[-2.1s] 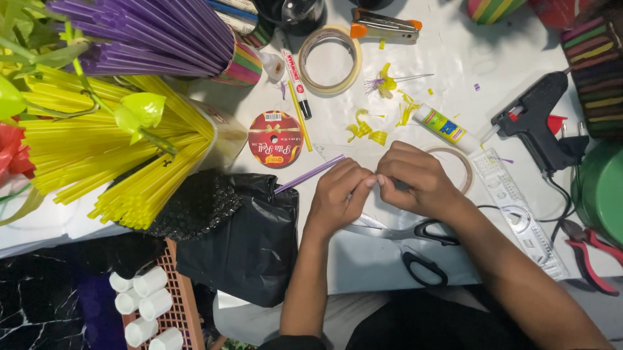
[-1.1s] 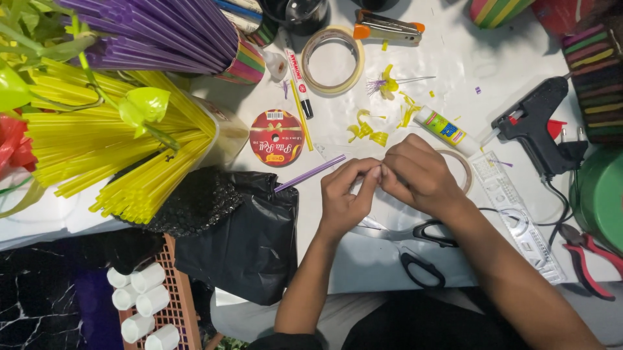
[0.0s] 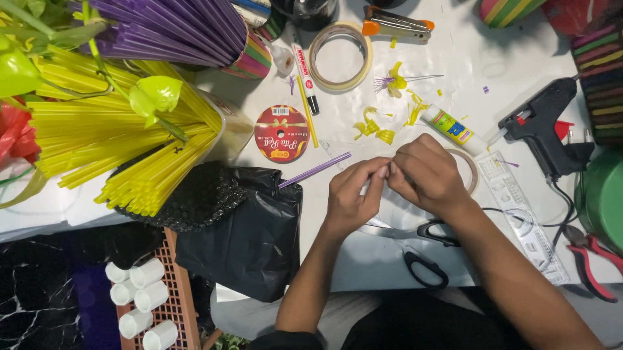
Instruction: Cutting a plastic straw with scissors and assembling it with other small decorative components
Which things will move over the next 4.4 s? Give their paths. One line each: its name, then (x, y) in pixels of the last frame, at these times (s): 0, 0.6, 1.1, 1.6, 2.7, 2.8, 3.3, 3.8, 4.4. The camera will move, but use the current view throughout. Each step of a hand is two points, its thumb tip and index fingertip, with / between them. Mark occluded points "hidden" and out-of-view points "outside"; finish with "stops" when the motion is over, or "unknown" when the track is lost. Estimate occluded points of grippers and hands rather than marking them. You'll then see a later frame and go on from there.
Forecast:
left hand: (383, 167)/(392, 160) (382, 163)/(388, 162) (382, 164)/(392, 153) (383, 165)/(388, 160) (374, 165)/(378, 158) (372, 166)/(375, 160) (378, 165)/(380, 157) (382, 164)/(379, 150) (376, 162)/(386, 155)
right hand: (389, 164)/(391, 166) (388, 163)/(386, 165) (391, 159)/(394, 159) (388, 162)/(387, 165) (391, 163)/(386, 172) (388, 170)/(386, 163) (383, 172)/(388, 163) (386, 158)/(386, 150) (385, 159)/(384, 150)

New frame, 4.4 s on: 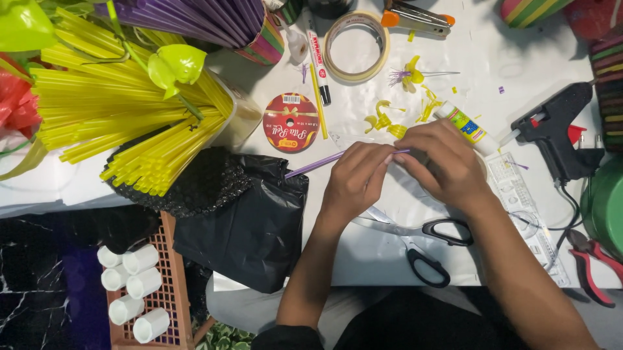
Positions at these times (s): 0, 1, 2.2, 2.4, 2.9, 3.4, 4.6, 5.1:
left hand: (387, 155)/(398, 148) (398, 146)/(398, 155) (388, 149)/(389, 143) (390, 148)/(393, 143) (399, 151)/(400, 147) (393, 148)/(393, 142) (392, 162)/(399, 149) (391, 158)/(393, 148)
right hand: (397, 153)/(396, 143) (400, 142)/(402, 146) (399, 150)/(405, 121) (398, 146)/(397, 140) (411, 136)/(405, 132) (399, 148)/(398, 136) (408, 142)/(408, 140) (399, 149)/(401, 143)

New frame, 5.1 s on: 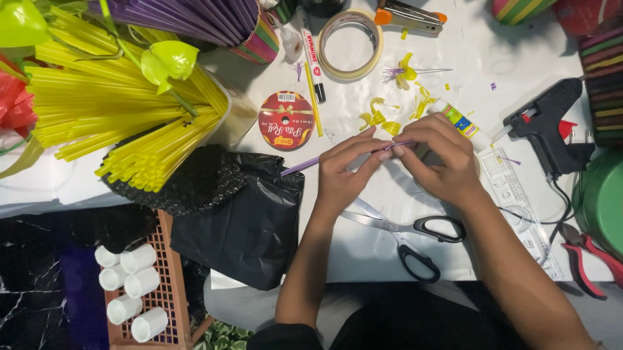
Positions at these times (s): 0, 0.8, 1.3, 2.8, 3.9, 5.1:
short purple straw piece: (397, 145) (386, 145) (385, 145) (384, 143) (398, 145) (382, 139)
left hand: (386, 153)/(387, 143) (385, 149)/(381, 143) (383, 146)/(383, 146) (389, 145)/(383, 134) (392, 147)/(395, 143) (381, 142)/(381, 133)
right hand: (394, 144)/(396, 138) (392, 150)/(385, 146) (390, 150)/(383, 145) (390, 142)/(388, 140) (399, 136)/(404, 140) unknown

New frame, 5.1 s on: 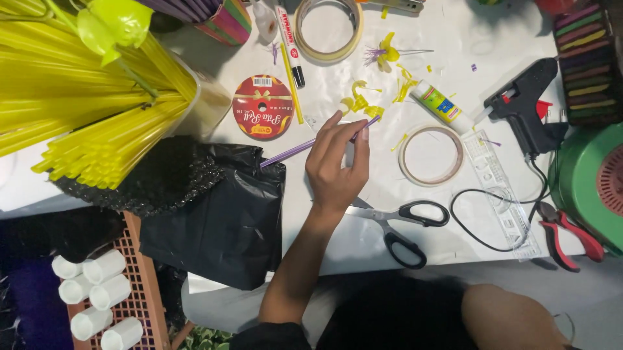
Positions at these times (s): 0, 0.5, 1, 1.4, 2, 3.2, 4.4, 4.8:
short purple straw piece: (367, 125) (370, 123) (390, 147) (388, 150) (395, 153) (346, 156) (399, 118) (428, 82)
black-handled scissors: (381, 217) (381, 217) (381, 217) (381, 217) (381, 217) (437, 244) (490, 150) (472, 240)
left hand: (365, 129)/(366, 119) (366, 129)/(367, 121) (385, 148)/(389, 141) (388, 154)/(387, 143) (388, 153)/(389, 155) (344, 158)/(345, 151) (394, 132)/(395, 133) (417, 94)/(423, 103)

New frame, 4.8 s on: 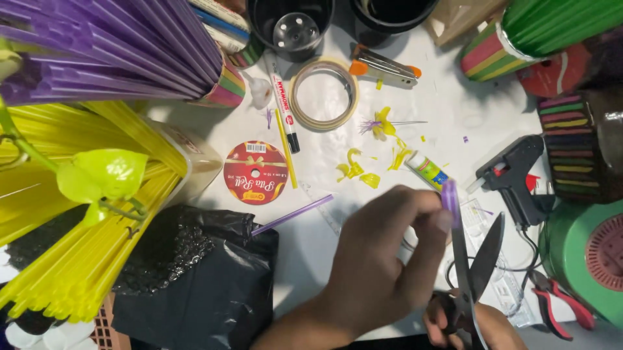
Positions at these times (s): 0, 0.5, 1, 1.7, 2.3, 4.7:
short purple straw piece: (450, 202) (467, 214) (475, 227) (477, 233) (476, 235) (476, 242)
black-handled scissors: (467, 299) (472, 301) (483, 302) stops
left hand: (440, 217)/(443, 220) (457, 232)/(457, 237) (466, 244)/(464, 244) (467, 249)/(465, 248) (467, 249)/(469, 249) (470, 253)/(470, 253)
right hand: (444, 321)/(446, 328) (430, 326)/(445, 339) (454, 336)/(446, 321) (464, 337)/(458, 327) (459, 340)/(456, 326) outside

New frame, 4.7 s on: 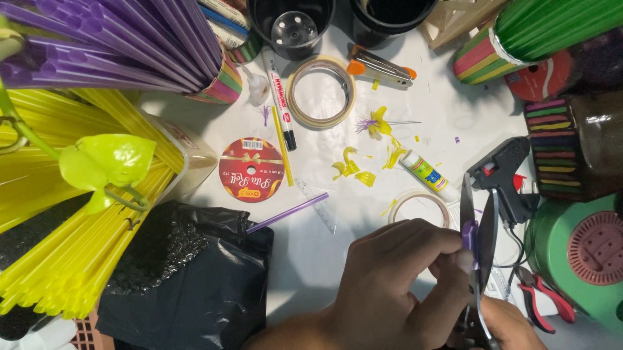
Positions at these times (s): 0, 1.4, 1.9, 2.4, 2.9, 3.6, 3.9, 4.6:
left hand: (465, 255)/(465, 254) (464, 255)/(459, 253) (458, 254)/(455, 255) (458, 256)/(456, 256) (454, 253)/(451, 250) (456, 256)/(453, 257) stops
right hand: outside (444, 339)/(449, 332) (446, 335)/(448, 327) (442, 336)/(453, 334) (438, 335)/(451, 333) (449, 336)/(449, 322) (452, 336)/(450, 331) (452, 340)/(449, 328)

